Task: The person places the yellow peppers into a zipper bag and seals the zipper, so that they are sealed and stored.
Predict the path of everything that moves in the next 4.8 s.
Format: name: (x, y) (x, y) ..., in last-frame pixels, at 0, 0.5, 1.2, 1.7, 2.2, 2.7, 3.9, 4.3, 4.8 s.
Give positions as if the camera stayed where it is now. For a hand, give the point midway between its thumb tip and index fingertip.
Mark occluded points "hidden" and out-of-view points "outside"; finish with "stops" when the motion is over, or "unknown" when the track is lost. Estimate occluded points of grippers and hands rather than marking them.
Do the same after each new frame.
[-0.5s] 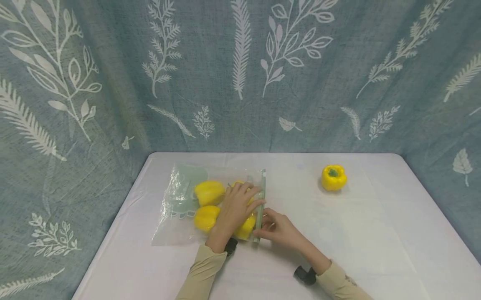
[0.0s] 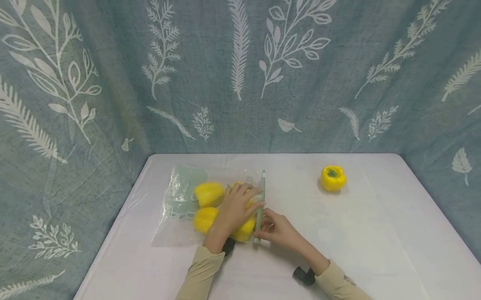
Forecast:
right hand: (245, 224) (245, 225) (246, 216) (254, 205) (276, 187) (301, 178) (315, 173) stops

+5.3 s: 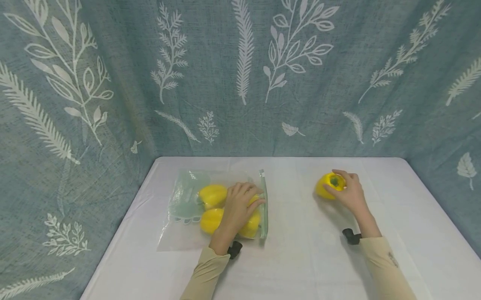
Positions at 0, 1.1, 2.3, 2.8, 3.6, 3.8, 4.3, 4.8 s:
yellow bell pepper: (331, 186) (301, 189) (276, 200) (270, 201) (267, 203) (266, 202) (263, 201) (262, 201)
right hand: (317, 177) (290, 183) (267, 195) (261, 196) (260, 197) (261, 196) (264, 199) (264, 198)

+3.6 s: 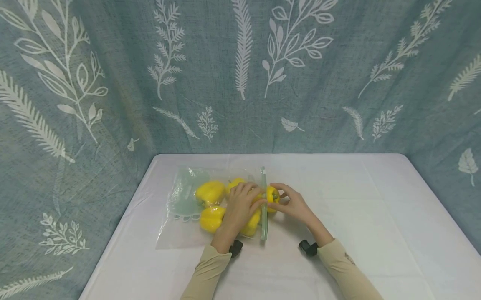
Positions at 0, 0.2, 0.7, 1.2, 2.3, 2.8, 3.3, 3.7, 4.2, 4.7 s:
yellow bell pepper: (266, 199) (265, 199) (262, 198) (261, 197) (256, 197) (255, 197) stops

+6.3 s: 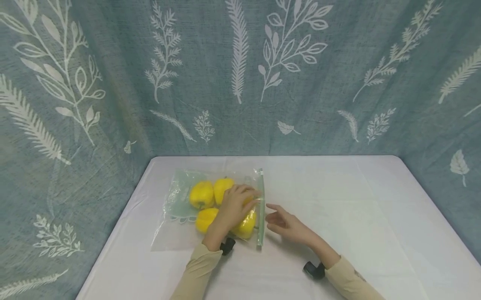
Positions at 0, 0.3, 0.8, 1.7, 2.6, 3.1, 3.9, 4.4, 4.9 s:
left hand: (250, 195) (247, 191) (244, 184) (242, 169) (247, 168) (249, 169) (247, 166) stops
right hand: (256, 213) (257, 212) (255, 216) (252, 226) (246, 221) stops

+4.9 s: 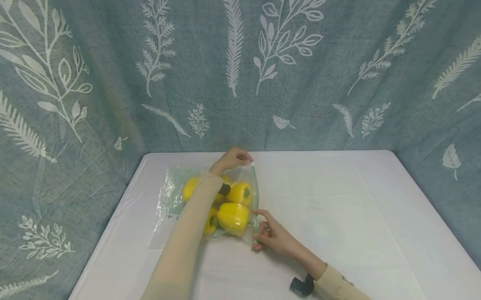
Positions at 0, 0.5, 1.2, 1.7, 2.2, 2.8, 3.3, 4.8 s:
right hand: (243, 220) (245, 219) (246, 200) (247, 188) (249, 182) (247, 173) stops

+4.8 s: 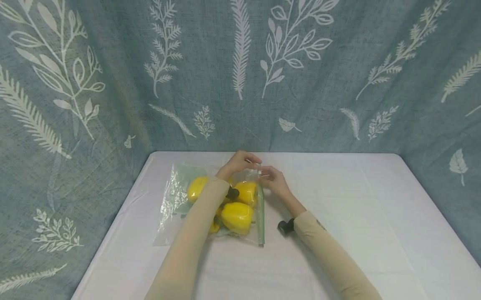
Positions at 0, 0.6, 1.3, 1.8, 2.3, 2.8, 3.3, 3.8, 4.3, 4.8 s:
right hand: (249, 173) (248, 177) (247, 178) (247, 179) (247, 180) (247, 181) (248, 183) (249, 186) stops

